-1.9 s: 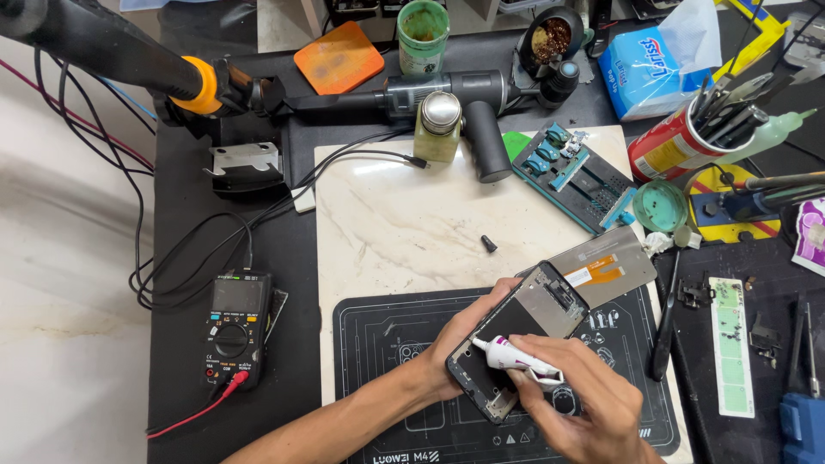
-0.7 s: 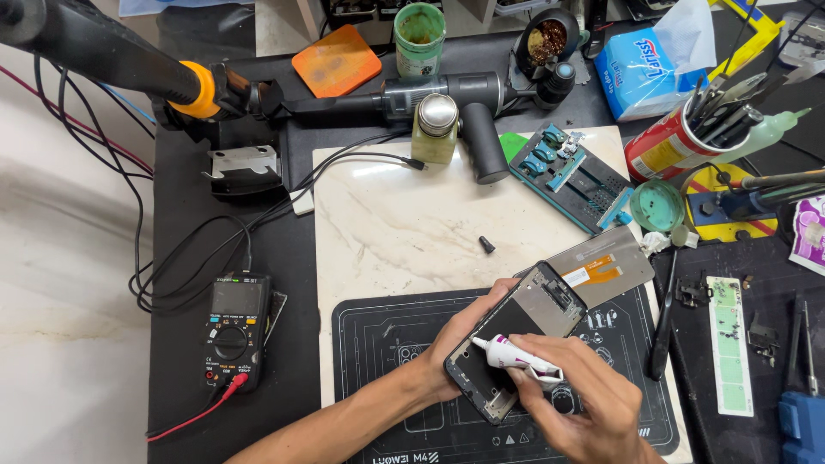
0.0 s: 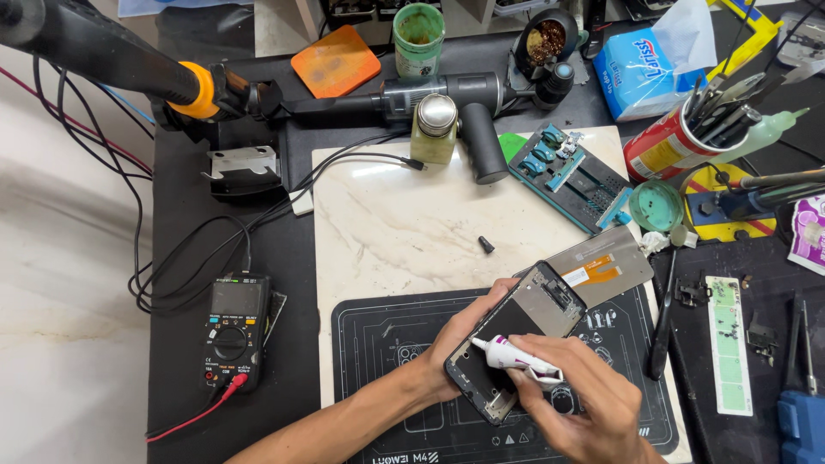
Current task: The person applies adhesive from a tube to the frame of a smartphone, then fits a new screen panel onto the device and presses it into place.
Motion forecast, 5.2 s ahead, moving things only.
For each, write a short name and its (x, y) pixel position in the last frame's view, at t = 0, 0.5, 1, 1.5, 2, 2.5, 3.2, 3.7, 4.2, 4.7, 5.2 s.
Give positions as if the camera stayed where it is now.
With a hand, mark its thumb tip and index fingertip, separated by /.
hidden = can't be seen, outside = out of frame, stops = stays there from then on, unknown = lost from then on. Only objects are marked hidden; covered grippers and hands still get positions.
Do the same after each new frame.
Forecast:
black smartphone frame: (516, 340) (505, 360) stops
white and purple adhesive tube: (518, 360) (600, 304) (577, 302) (574, 301) stops
left hand: (499, 289)/(536, 288) (490, 305)/(538, 280) stops
right hand: (515, 372)/(520, 338) (591, 315)/(605, 287) (568, 315)/(586, 289) (566, 314)/(580, 291) (565, 314)/(579, 292) (566, 314)/(582, 293) (564, 314)/(578, 294) stops

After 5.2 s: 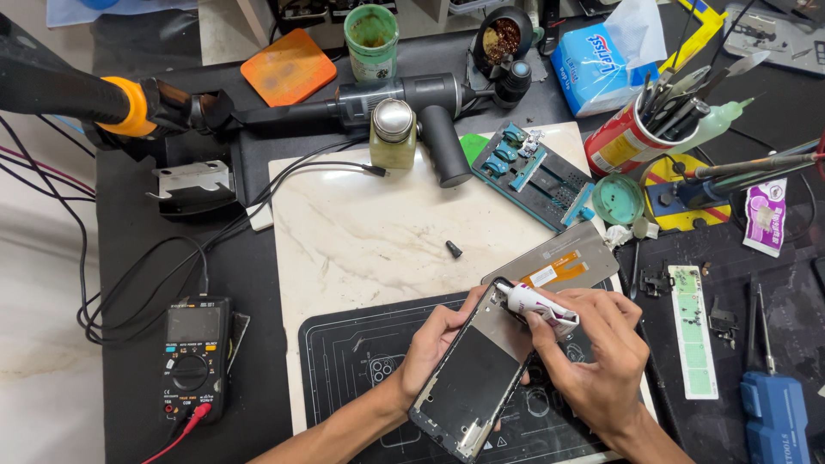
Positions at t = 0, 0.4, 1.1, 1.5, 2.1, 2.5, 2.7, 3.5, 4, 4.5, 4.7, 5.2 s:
white and purple adhesive tube: (536, 305) (534, 306) (538, 304) (535, 307) (531, 325) (494, 391) (482, 384) (480, 380) (480, 380) (479, 381) (479, 381) (483, 376)
right hand: (533, 318)/(540, 296) (530, 321)/(540, 297) (534, 318)/(544, 297) (530, 322)/(540, 299) (529, 338)/(539, 312) (492, 403)/(495, 372) (486, 397)/(484, 363) (481, 394)/(480, 360) (481, 392)/(481, 360) (480, 393)/(480, 361) (479, 393)/(481, 361) (484, 387)/(484, 356)

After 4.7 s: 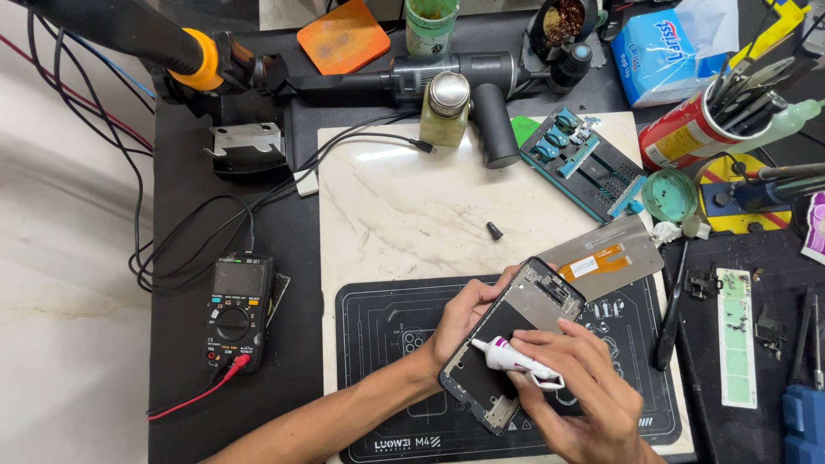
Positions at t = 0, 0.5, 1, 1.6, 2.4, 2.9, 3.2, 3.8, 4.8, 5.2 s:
white and purple adhesive tube: (517, 361) (522, 356) (523, 356) (524, 355) (526, 355) (526, 353) (525, 355) (528, 350) stops
right hand: (515, 373)/(521, 342) (520, 368)/(526, 336) (522, 366)/(528, 335) (522, 365)/(526, 335) (521, 366)/(526, 336) (524, 365)/(529, 335) (523, 367)/(527, 337) (524, 363)/(530, 334) stops

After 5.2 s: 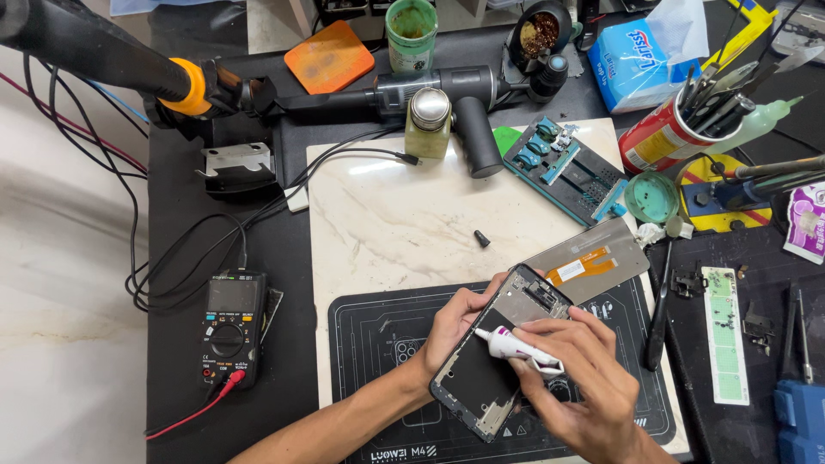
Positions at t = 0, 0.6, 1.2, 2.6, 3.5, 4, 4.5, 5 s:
black smartphone frame: (501, 352) (501, 352) (501, 352) (491, 367) stops
white and purple adhesive tube: (520, 349) (521, 349) (520, 349) (547, 309) (546, 308) (545, 310) stops
left hand: (482, 297)/(529, 282) (483, 292)/(533, 276) (485, 292)/(539, 284) (490, 291)/(539, 294) stops
right hand: (517, 361)/(520, 334) (519, 359)/(522, 331) (519, 361)/(523, 332) (543, 321)/(553, 301) (542, 323)/(550, 302) (542, 325)/(551, 302) (542, 327)/(549, 305) (540, 327)/(546, 307)

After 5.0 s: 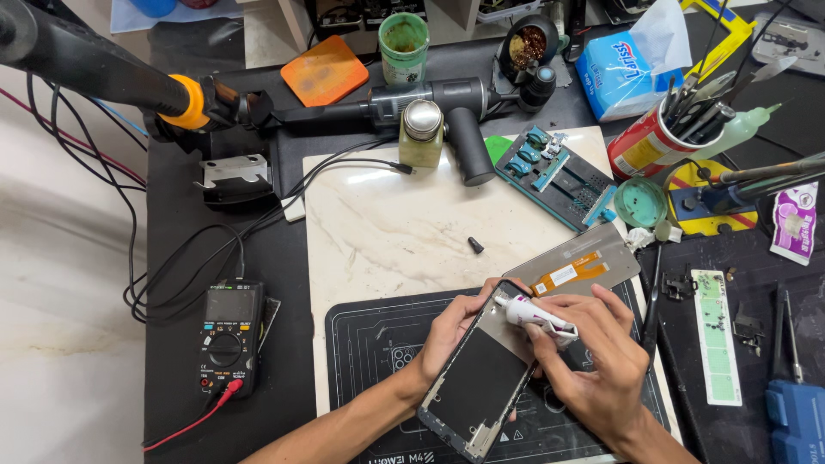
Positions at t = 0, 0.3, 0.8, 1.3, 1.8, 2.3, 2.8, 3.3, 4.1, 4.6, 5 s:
white and purple adhesive tube: (536, 317) (536, 316) (534, 319) (532, 324) (532, 324) (531, 325) (531, 326) (528, 328) (528, 329) (526, 332) (522, 338)
right hand: (533, 329)/(539, 310) (534, 329)/(540, 307) (531, 333)/(538, 313) (529, 334)/(537, 315) (529, 336)/(534, 316) (530, 339)/(535, 319) (530, 339)/(533, 321) (527, 340)/(531, 322) (525, 343)/(529, 323) (524, 345)/(527, 326) (518, 349)/(523, 327)

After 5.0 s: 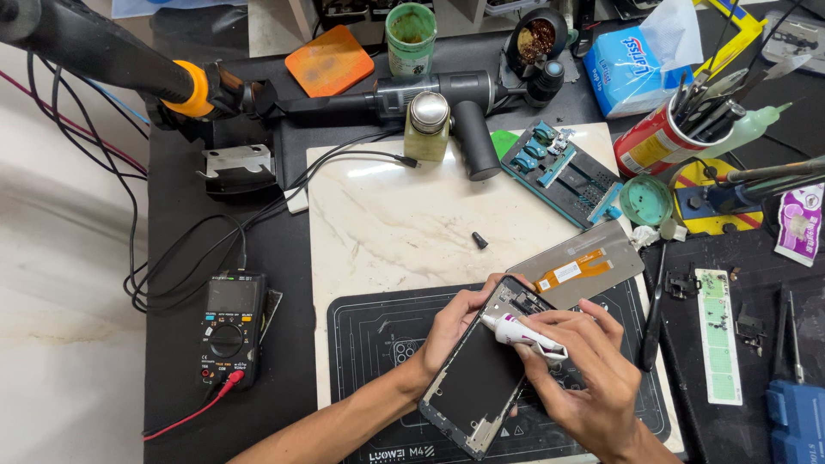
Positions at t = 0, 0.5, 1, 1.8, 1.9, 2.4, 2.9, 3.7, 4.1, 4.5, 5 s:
white and purple adhesive tube: (526, 336) (527, 336) (525, 336) (522, 337) (519, 342) (518, 343) (517, 342) (518, 341) (515, 348) stops
right hand: (522, 347)/(528, 326) (522, 347)/(528, 326) (522, 349)/(528, 327) (520, 350)/(524, 328) (516, 353)/(521, 329) (515, 355)/(523, 330) (515, 357)/(517, 332) (517, 355)/(519, 330) (514, 359)/(518, 332) stops

